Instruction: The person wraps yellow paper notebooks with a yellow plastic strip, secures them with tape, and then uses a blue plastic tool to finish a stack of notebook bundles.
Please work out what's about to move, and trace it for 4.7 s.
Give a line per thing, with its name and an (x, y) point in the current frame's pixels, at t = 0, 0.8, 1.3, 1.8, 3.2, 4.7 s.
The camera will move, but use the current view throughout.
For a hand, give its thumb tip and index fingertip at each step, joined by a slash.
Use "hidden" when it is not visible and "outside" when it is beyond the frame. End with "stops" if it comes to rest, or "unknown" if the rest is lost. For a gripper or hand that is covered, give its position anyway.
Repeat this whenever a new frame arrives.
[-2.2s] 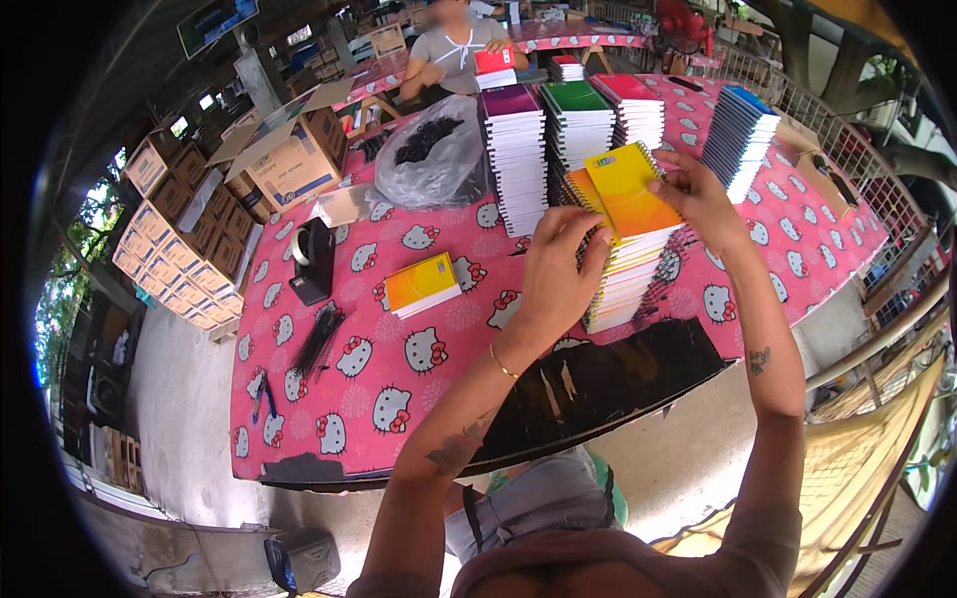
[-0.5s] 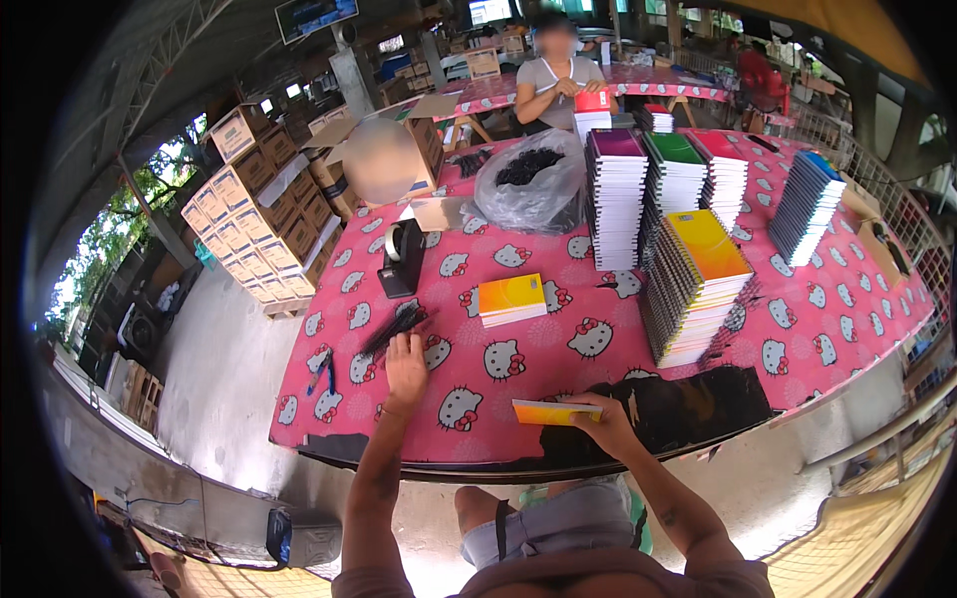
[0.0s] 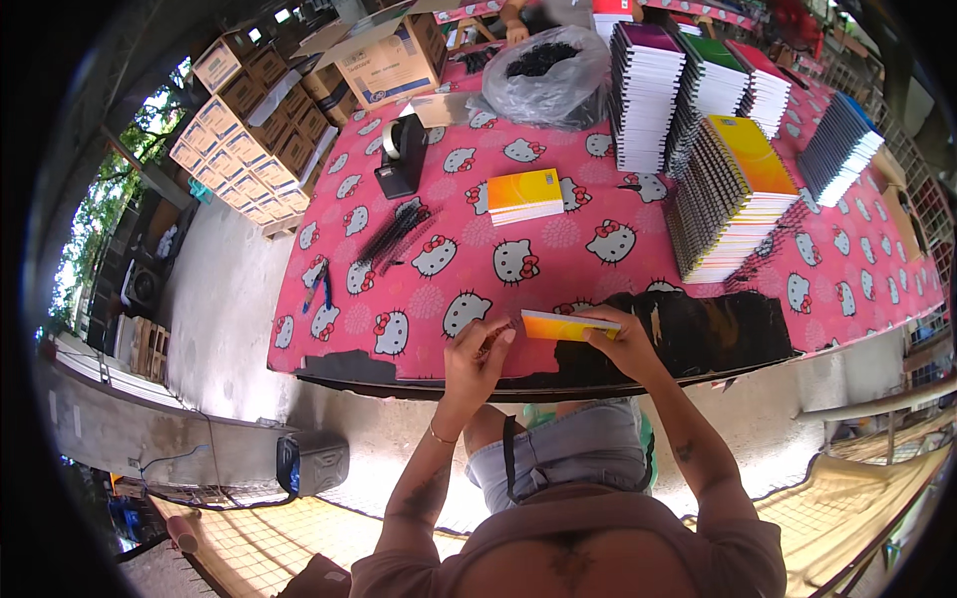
yellow-orange notebook: (568, 327) (569, 328) (570, 326) (564, 332) (551, 347) (568, 335)
black spiral coil: (495, 335) (500, 318) (501, 313) (524, 308) (531, 328) (566, 325)
left hand: (508, 331)/(507, 318) (522, 324)/(519, 302) (516, 313)/(524, 303) (544, 324)/(527, 281) (556, 363)/(521, 307) (579, 339)/(579, 313)

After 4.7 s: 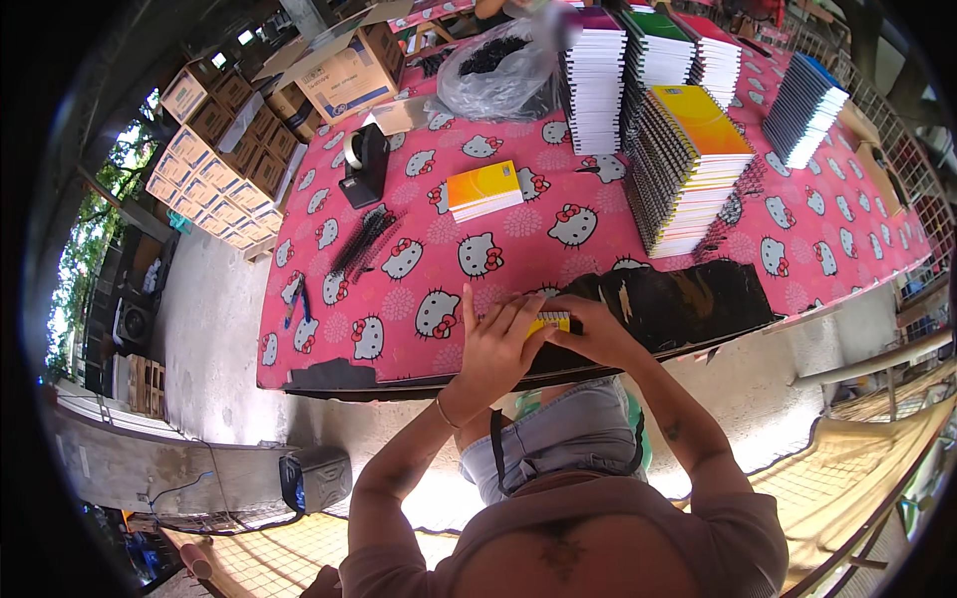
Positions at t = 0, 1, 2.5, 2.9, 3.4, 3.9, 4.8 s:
yellow-orange notebook: (535, 323) (543, 331) (699, 114) stops
yellow-orange notebook: (483, 184) (483, 184) (517, 219) (545, 309) (544, 310) (541, 316) (532, 325)
black spiral coil: hidden hidden hidden (355, 240) (464, 317) (473, 313) (482, 316)
left hand: (545, 325)/(542, 300) (537, 329)/(544, 318) (492, 236)/(499, 213) (379, 236)/(373, 233) (485, 316)/(484, 301) (492, 321)/(488, 305) (498, 329)/(497, 304)
right hand: (549, 330)/(544, 311) (569, 316)/(575, 305) (597, 295)/(611, 256) (564, 310)/(566, 294) (556, 317)/(550, 301) (555, 321)/(546, 307) (547, 328)/(535, 312)

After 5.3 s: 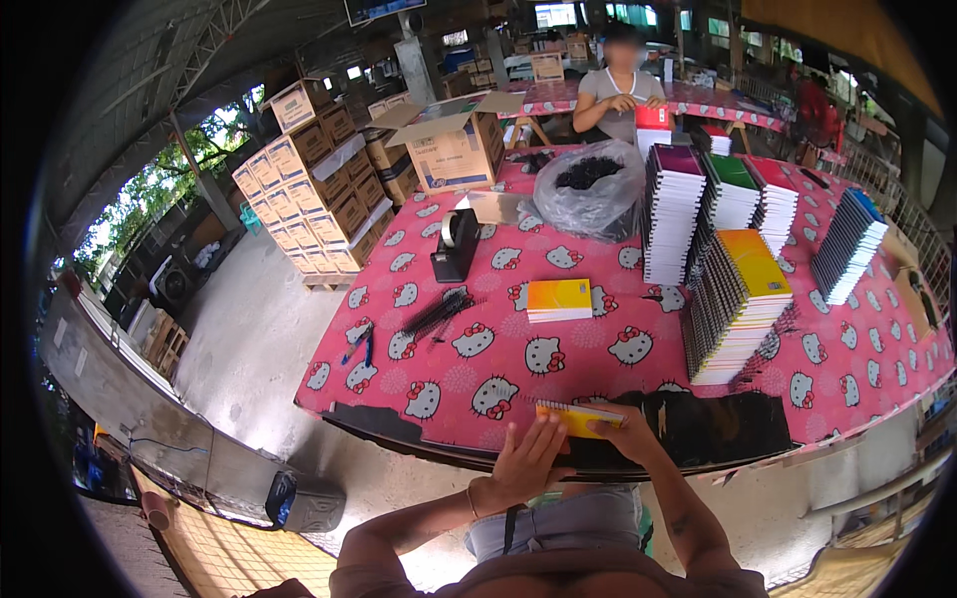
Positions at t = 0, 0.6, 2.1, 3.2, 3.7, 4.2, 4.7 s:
yellow-orange notebook: (577, 420) (584, 420) (588, 430) (754, 260) stops
yellow-orange notebook: (559, 295) (559, 295) (559, 295) (559, 295) (555, 298) (591, 413) (596, 411)
black spiral coil: (555, 405) (572, 413) (592, 421) (731, 262) hidden hidden hidden
black spiral coil: hidden hidden hidden hidden hidden (422, 311) (521, 389)
left hand: (570, 458)/(555, 410) (591, 437)/(573, 388) (599, 431)/(597, 418) (715, 213)/(715, 203) (540, 325)/(549, 314) (434, 316)/(426, 304) (534, 392)/(536, 381)
right hand: (589, 425)/(581, 408) (594, 426)/(587, 409) (617, 432)/(619, 425) (777, 260)/(778, 244) (682, 364)/(681, 330) (609, 418)/(609, 399) (605, 419)/(600, 403)

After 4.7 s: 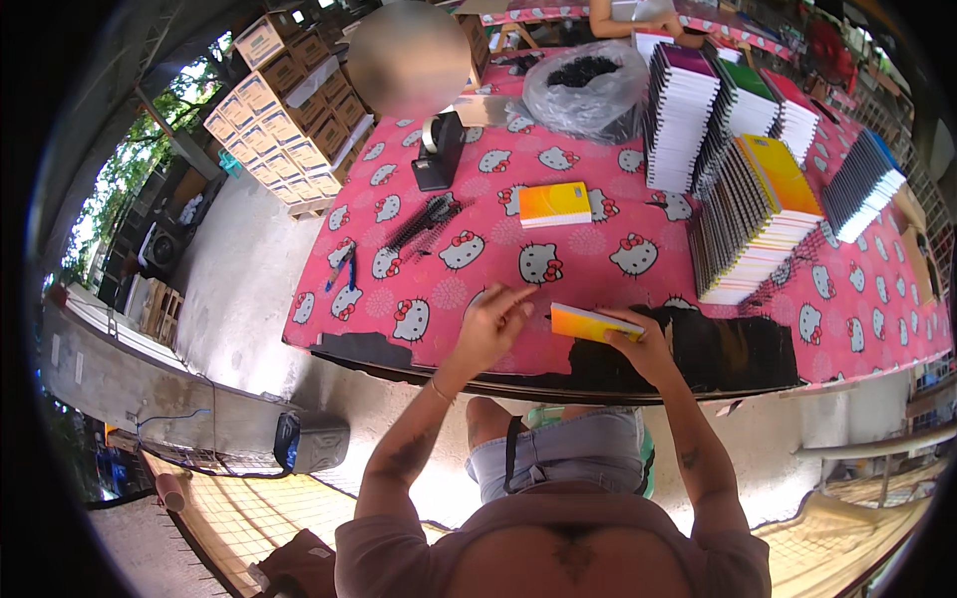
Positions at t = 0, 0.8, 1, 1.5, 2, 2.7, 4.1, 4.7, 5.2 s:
yellow-orange notebook: (595, 326) (589, 344) (598, 336) (594, 345) (586, 345) (588, 337) (591, 349) (744, 145) (780, 170)
black spiral coil: (513, 303) (531, 322) (554, 306) (557, 324) (563, 321) (575, 322) (593, 338) (727, 169) hidden
left hand: (527, 306)/(529, 293) (546, 337)/(546, 312) (571, 349)/(563, 308) (563, 337)/(566, 324) (570, 347)/(553, 292) (592, 411)/(588, 355) (599, 348)/(599, 335) (721, 184)/(740, 170) (689, 168)/(705, 150)
right hand: (605, 335)/(599, 317) (602, 346)/(593, 330) (605, 340)/(598, 322) (606, 347)/(596, 329) (593, 347)/(585, 326) (599, 344)/(590, 325) (620, 349)/(617, 341) (799, 239)/(846, 210) (825, 239)/(842, 208)

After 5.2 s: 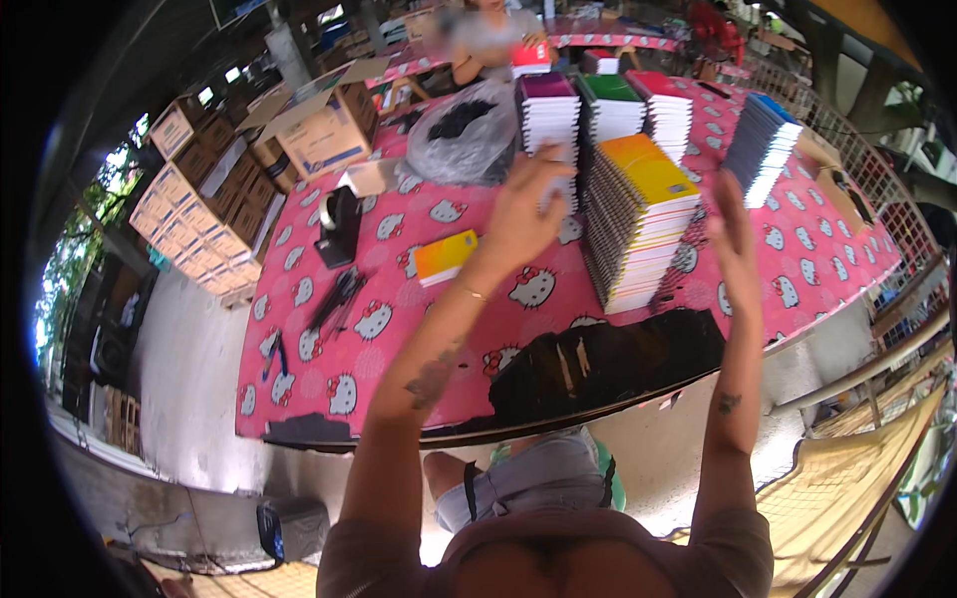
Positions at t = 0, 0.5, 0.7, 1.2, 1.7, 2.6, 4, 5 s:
yellow-orange notebook: (446, 254) (482, 288) (521, 355) (505, 359) (507, 361) (503, 372) (506, 386) (503, 383)
black spiral coil: hidden hidden hidden (332, 298) (422, 362) (449, 364) (468, 373) (472, 372)
left hand: (555, 192)/(566, 171) (457, 307)/(462, 285) (468, 322)/(471, 308) (356, 300)/(351, 301) (439, 352)/(437, 339) (465, 374)/(461, 353) (484, 377)/(442, 333) (529, 420)/(498, 372)
right hand: (712, 216)/(727, 179) (573, 356)/(584, 317) (540, 360)/(544, 338) (523, 362)/(520, 339) (521, 362)/(513, 348) (519, 372)/(510, 359) (512, 386)/(503, 368) (516, 383)/(506, 367)

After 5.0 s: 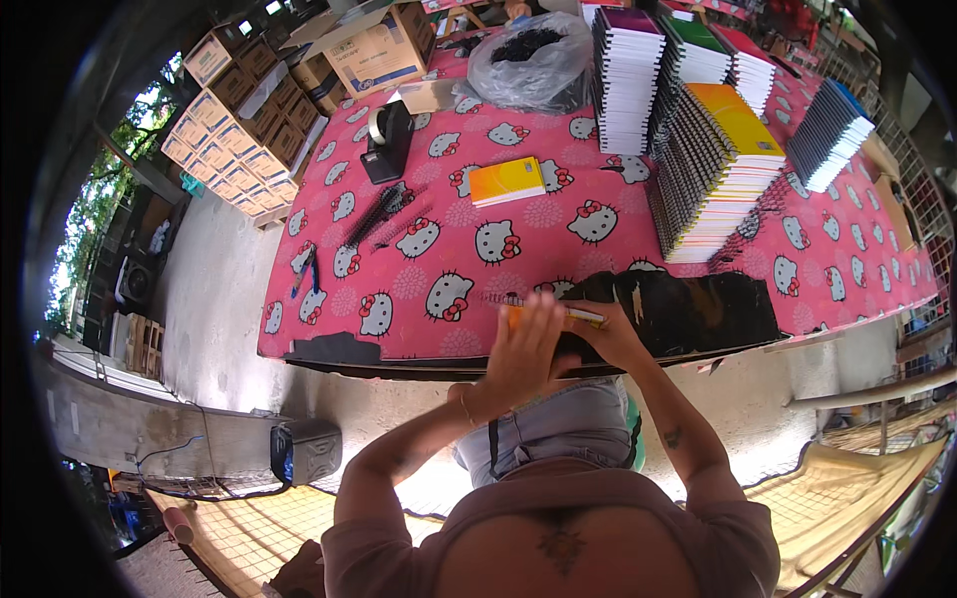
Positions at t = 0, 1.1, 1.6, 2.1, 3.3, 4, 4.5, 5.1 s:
yellow-orange notebook: (556, 318) (560, 314) (564, 324) (678, 239) (739, 117) stops
yellow-orange notebook: (505, 179) (505, 179) (505, 179) (505, 179) (595, 290) (571, 306) stops
black spiral coil: (526, 302) (539, 303) (543, 304) (702, 247) hidden hidden hidden hidden
left hand: (576, 362)/(554, 306) (576, 316)/(577, 288) (576, 320)/(574, 304) (686, 267)/(694, 225) (578, 279)/(585, 267) (512, 299)/(514, 284) (509, 303)/(515, 285) (524, 297)/(522, 279)
right hand: (570, 320)/(561, 302) (565, 328)/(559, 305) (607, 324)/(602, 315) (677, 288)/(710, 221) (616, 300)/(629, 259) (584, 311)/(585, 291) (585, 310)/(580, 292) (586, 310)/(580, 298)

